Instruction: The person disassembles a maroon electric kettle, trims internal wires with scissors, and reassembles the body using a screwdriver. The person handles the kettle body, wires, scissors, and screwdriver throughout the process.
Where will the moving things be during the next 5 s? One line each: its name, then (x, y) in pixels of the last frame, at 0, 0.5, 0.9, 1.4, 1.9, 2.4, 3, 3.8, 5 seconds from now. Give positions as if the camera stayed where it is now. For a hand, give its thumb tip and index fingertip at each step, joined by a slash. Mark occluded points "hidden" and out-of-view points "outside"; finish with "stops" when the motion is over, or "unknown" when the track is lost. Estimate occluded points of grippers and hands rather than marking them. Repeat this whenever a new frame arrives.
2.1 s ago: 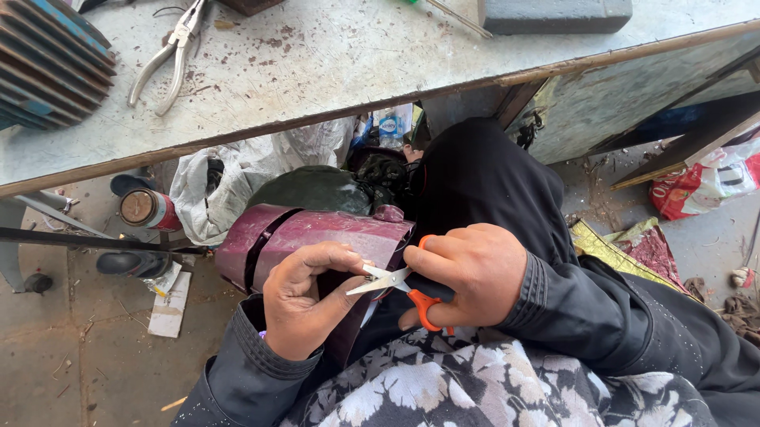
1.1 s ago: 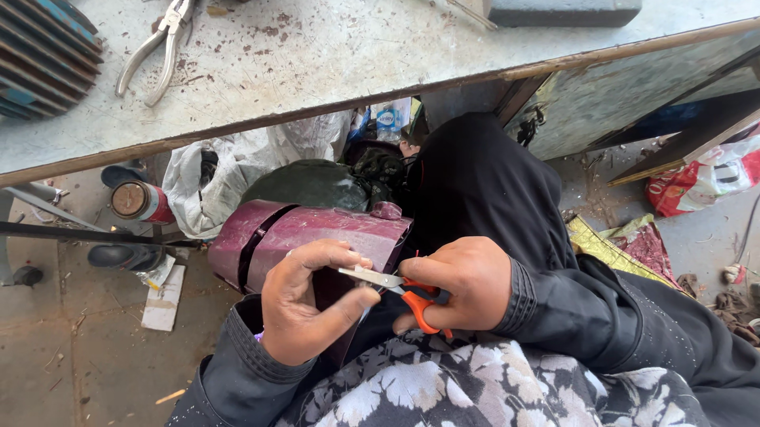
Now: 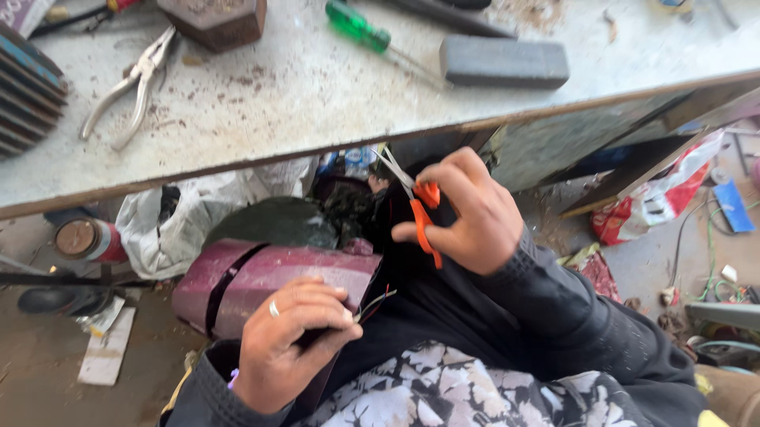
orange-handled scissors: (416, 199) (356, 102) (345, 105) (356, 89) (356, 89) (356, 89) (356, 89) (350, 83) (391, 201)
maroon kettle body: (275, 285) (276, 279) (270, 275) (256, 276) (260, 273) (257, 270) (257, 263) (277, 256) (271, 257)
left hand: (359, 332)/(342, 321) (338, 339)/(343, 330) (321, 321)/(322, 325) (337, 317)/(322, 292) (320, 315)/(323, 301) (336, 297)/(330, 281) (339, 297)/(336, 274) (341, 299)/(340, 282) (335, 297)/(332, 284)
right hand: (397, 233)/(425, 180) (360, 113)/(365, 99) (353, 128)/(355, 111) (349, 312)/(339, 284) (345, 307)/(336, 298) (346, 303)/(347, 282) (356, 282)/(344, 282) (352, 116)/(372, 81) (414, 220)/(393, 182)

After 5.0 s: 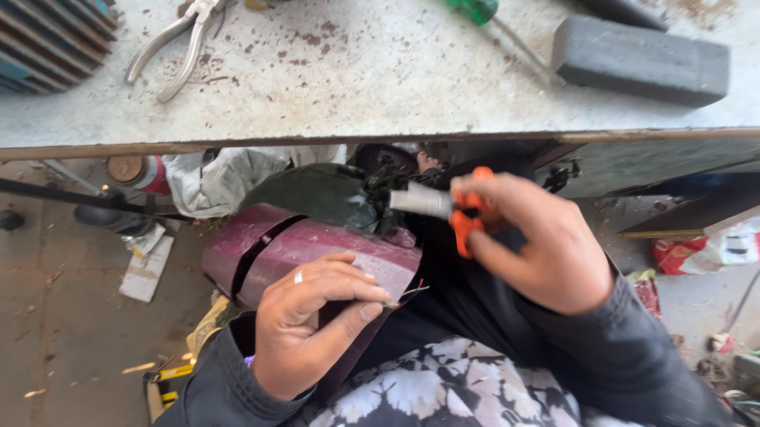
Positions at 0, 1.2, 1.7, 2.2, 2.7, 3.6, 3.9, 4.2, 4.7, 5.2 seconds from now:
orange-handled scissors: (457, 210) (427, 305) (424, 309) (420, 308) (423, 329) (415, 77) (417, 59) stops
maroon kettle body: (311, 253) (319, 259) (323, 255) (318, 254) (316, 254) (336, 279) (336, 279) (336, 279) (336, 279) (314, 265)
left hand: (376, 309)/(375, 296) (375, 310)/(383, 297) (373, 307)/(378, 292) (369, 300)/(377, 286) (368, 303)/(370, 270) (322, 272)/(307, 241) (313, 270)/(284, 234) (323, 273)/(302, 239) (381, 330)/(383, 295) (391, 317)/(396, 303)
right hand: (478, 234)/(462, 187) (433, 337)/(427, 278) (427, 341)/(424, 278) (419, 339)/(415, 279) (445, 380)/(408, 329) (419, 99)/(420, 83) (370, 186)/(359, 161) (332, 295)/(313, 281) (431, 94)/(439, 54) (418, 100)/(430, 67)

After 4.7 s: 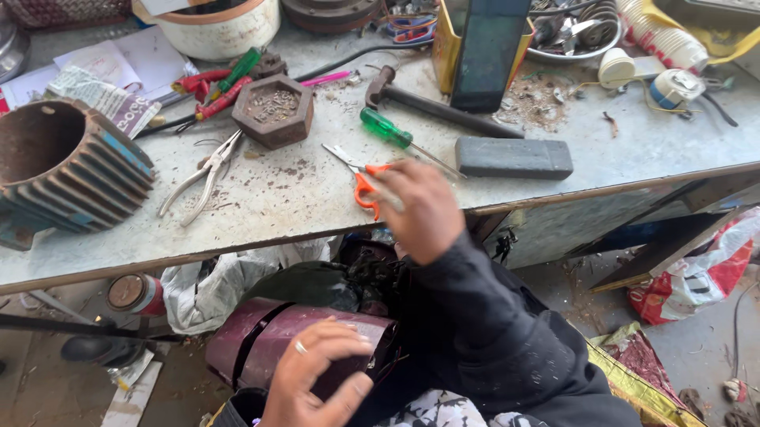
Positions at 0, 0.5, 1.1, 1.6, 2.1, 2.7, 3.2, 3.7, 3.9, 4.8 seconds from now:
orange-handled scissors: (362, 178) (363, 175) (381, 198) (423, 296) (449, 370) (514, 424) outside (435, 412) (407, 413) (375, 418)
maroon kettle body: (291, 340) (305, 332) (299, 331) (311, 336) (338, 326) (422, 314) (415, 316) (357, 323) (334, 330) (310, 338)
left hand: (361, 379)/(358, 347) (370, 368)/(371, 353) (366, 365)/(368, 353) (372, 366)/(371, 355) (383, 352)/(386, 352) (457, 358)/(463, 347) (448, 373)/(455, 361) (392, 385)/(396, 380) (367, 387)/(368, 386) (339, 401)/(331, 400)
right hand: (374, 193)/(375, 168) (367, 198)/(372, 176) (397, 217)/(387, 182) (425, 320)/(409, 285) (473, 407)/(413, 361) outside outside outside/(403, 424) outside/(376, 420) outside/(351, 418)

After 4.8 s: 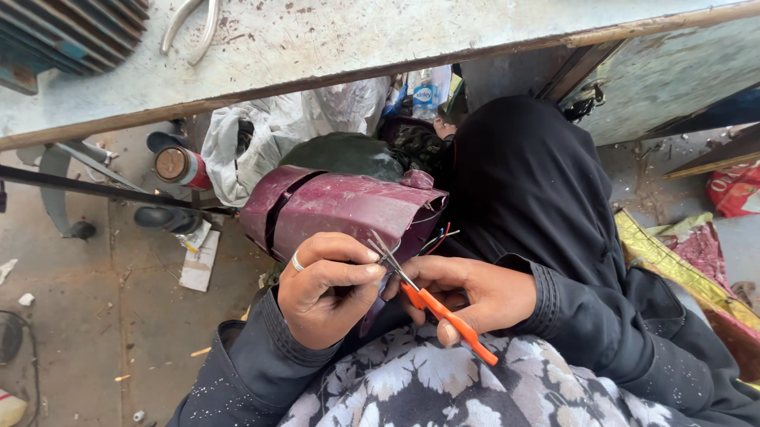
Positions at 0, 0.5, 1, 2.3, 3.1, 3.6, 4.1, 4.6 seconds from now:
orange-handled scissors: (418, 294) (419, 290) (416, 286) (402, 10) (391, 7) (398, 6) stops
maroon kettle body: (344, 218) (343, 215) (338, 217) (340, 229) (340, 229) (345, 224) (333, 207) (337, 196)
left hand: (379, 276)/(370, 272) (377, 272)/(369, 268) (375, 271)/(365, 267) (349, 253)/(344, 245) (357, 258)/(357, 252) (289, 177)/(283, 169) outside outside
right hand: (442, 345)/(390, 295) (440, 334)/(399, 298) (431, 327)/(400, 299) (419, 38)/(433, 7) (407, 28)/(409, 21) (366, 170)/(348, 185) (376, 161)/(359, 172) (382, 154)/(363, 164)

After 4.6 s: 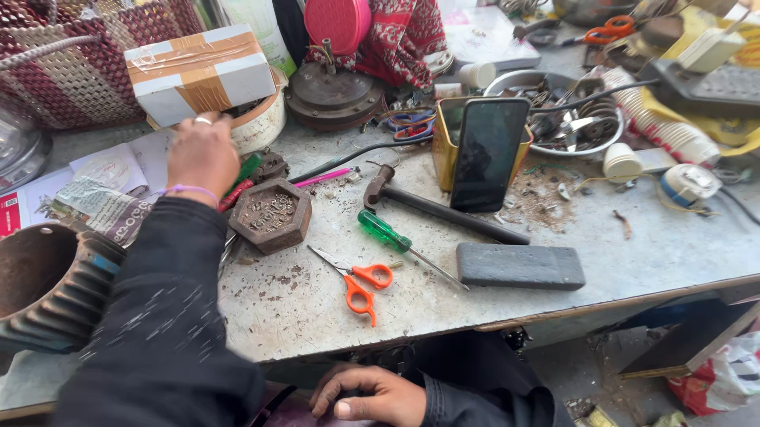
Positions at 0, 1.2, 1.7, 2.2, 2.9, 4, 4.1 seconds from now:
maroon kettle body: (303, 415) outside outside outside (309, 426) outside outside
left hand: (233, 140)/(233, 121) outside outside outside outside outside outside
right hand: (340, 412)/(323, 415) outside outside outside outside/(379, 405) outside outside

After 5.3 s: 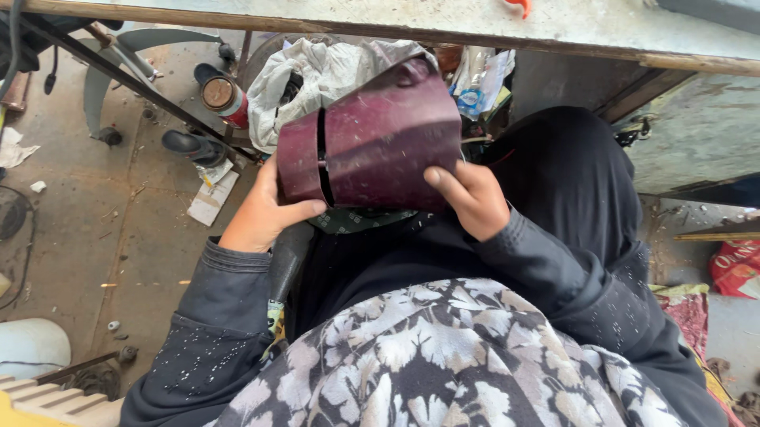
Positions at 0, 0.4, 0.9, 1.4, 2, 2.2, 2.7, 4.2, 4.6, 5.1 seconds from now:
maroon kettle body: (370, 145) (363, 149) (368, 141) (365, 138) (373, 193) (388, 164) (358, 150) (409, 163) (386, 183) (381, 180)
dark green cloth: (362, 221) (362, 221) (362, 221) (410, 220) (425, 270) (416, 258) stops
left hand: (321, 203)/(299, 139) (293, 185)/(301, 163) (296, 170)/(288, 151) (399, 250)/(399, 217) (394, 309)/(400, 281) (356, 278)/(322, 222) (328, 225)/(284, 177) (372, 234)/(281, 143) (372, 267)/(250, 136) (337, 262)/(264, 157)
right hand: (431, 173)/(418, 170) (415, 70)/(410, 96) (414, 189)/(407, 149) (425, 169)/(414, 155) (428, 189)/(416, 180) (432, 140)/(417, 134) (427, 183)/(425, 159) (501, 140)/(479, 134) (486, 148)/(463, 155) (472, 156)/(445, 161)

